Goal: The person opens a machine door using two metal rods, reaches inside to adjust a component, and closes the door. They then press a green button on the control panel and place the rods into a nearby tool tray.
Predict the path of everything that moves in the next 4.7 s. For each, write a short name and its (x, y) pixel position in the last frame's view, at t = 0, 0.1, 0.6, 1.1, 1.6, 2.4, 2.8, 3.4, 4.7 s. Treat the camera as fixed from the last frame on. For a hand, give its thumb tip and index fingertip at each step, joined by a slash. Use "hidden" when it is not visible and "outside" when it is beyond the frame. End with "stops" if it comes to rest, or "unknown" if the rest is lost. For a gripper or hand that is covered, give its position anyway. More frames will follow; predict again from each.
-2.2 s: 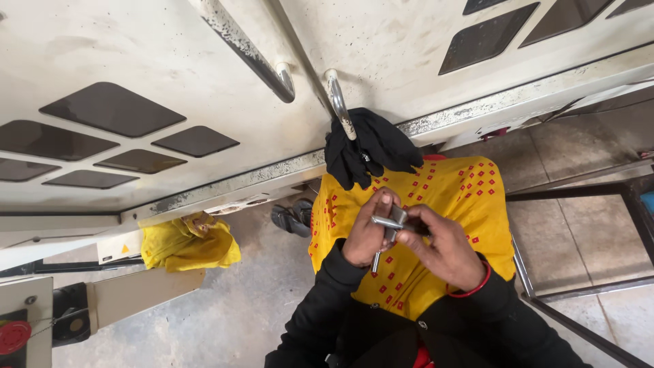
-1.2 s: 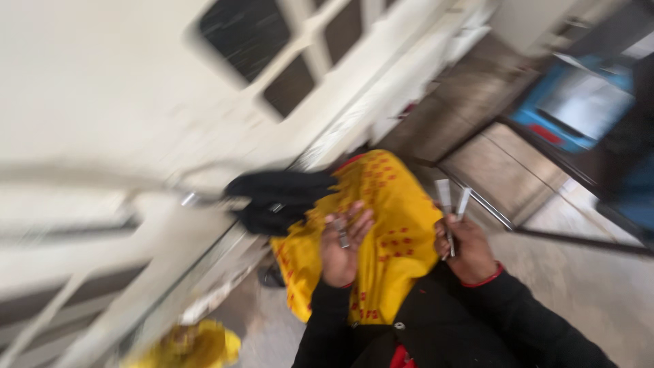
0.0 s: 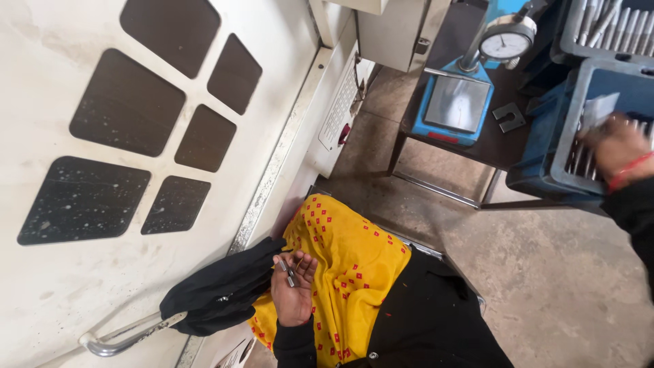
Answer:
right hand: (583, 126)/(591, 123) (580, 124)/(591, 121) (597, 25)/(611, 14) (592, 22)/(607, 7) (588, 24)/(602, 3) (586, 20)/outside (588, 14)/outside (581, 17)/outside (604, 88)/(606, 85)

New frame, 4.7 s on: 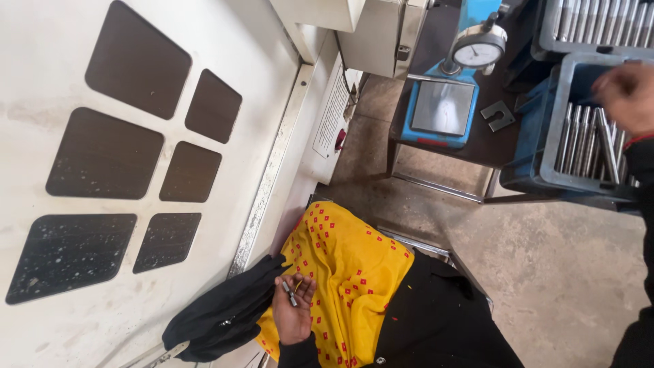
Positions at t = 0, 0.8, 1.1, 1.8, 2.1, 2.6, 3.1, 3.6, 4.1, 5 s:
small metal snap gauge: (289, 292) (289, 305) (307, 292) (337, 301) (373, 292) (460, 193) hidden hidden hidden hidden
steel rod: hidden (579, 125) (574, 129) (329, 318) (357, 307) (342, 307) (260, 353) (244, 344) (283, 331) (263, 363)
steel rod: hidden (593, 131) (585, 134) (331, 316) (363, 303) (349, 302) (260, 343) (242, 335) (284, 323) (258, 356)
black cloth: (223, 312) (223, 312) (223, 312) (223, 312) (223, 312) (223, 312) (223, 312) (222, 312) (202, 341) (202, 341)
left hand: (276, 278)/(290, 283) (274, 294)/(286, 296) (291, 288)/(297, 282) (313, 291)/(327, 295) (347, 281)/(358, 286) (331, 284)/(346, 290) (244, 339)/(259, 337) (218, 346)/(229, 337) (262, 339)/(266, 328) (244, 367)/(246, 355)
right hand: (594, 77)/(595, 73) (579, 106)/(583, 103) (582, 112)/(577, 105) (353, 321)/(327, 310) (371, 286)/(362, 266) (491, 211)/(474, 194) (505, 150)/(482, 144) (239, 264)/(236, 273) (302, 329)/(292, 313) (288, 349)/(271, 337)

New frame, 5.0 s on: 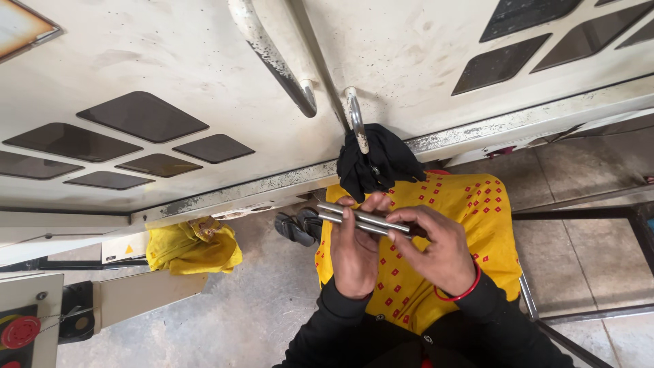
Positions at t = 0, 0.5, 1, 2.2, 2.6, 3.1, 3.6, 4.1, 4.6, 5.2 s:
steel rod: (363, 225) (297, 235) (245, 170) (282, 132) (277, 138) (289, 147) (282, 136) (289, 147) (293, 151) (296, 150)
steel rod: (365, 217) (487, 222) (410, 154) (364, 145) (374, 144) (393, 139) stops
white sliding machine door with warning label: (163, 92) (163, 92) (163, 92) (152, 75) (149, 82) (137, 83) (137, 82) (137, 91) stops
white sliding machine door with windows: (480, 56) (480, 56) (480, 56) (492, 17) (501, 22) (508, 19) (509, 17) (508, 20) (509, 24) (510, 18)
black cloth: (375, 160) (375, 160) (375, 160) (375, 160) (356, 171) (370, 169) stops
left hand: (347, 211)/(358, 206) (296, 233)/(306, 225) (287, 124)/(277, 79) (318, 101)/(333, 109) (313, 105)/(328, 111) (311, 98)/(317, 107) (309, 98)/(324, 103) (309, 102)/(321, 98) (310, 106)/(316, 100) (313, 106)/(321, 99)
right hand: (389, 239)/(391, 218) (427, 217)/(416, 210) (382, 151)/(381, 118) (329, 137)/(342, 135) (338, 133)/(353, 132) (354, 127)/(370, 125) (361, 119)/(374, 123) stops

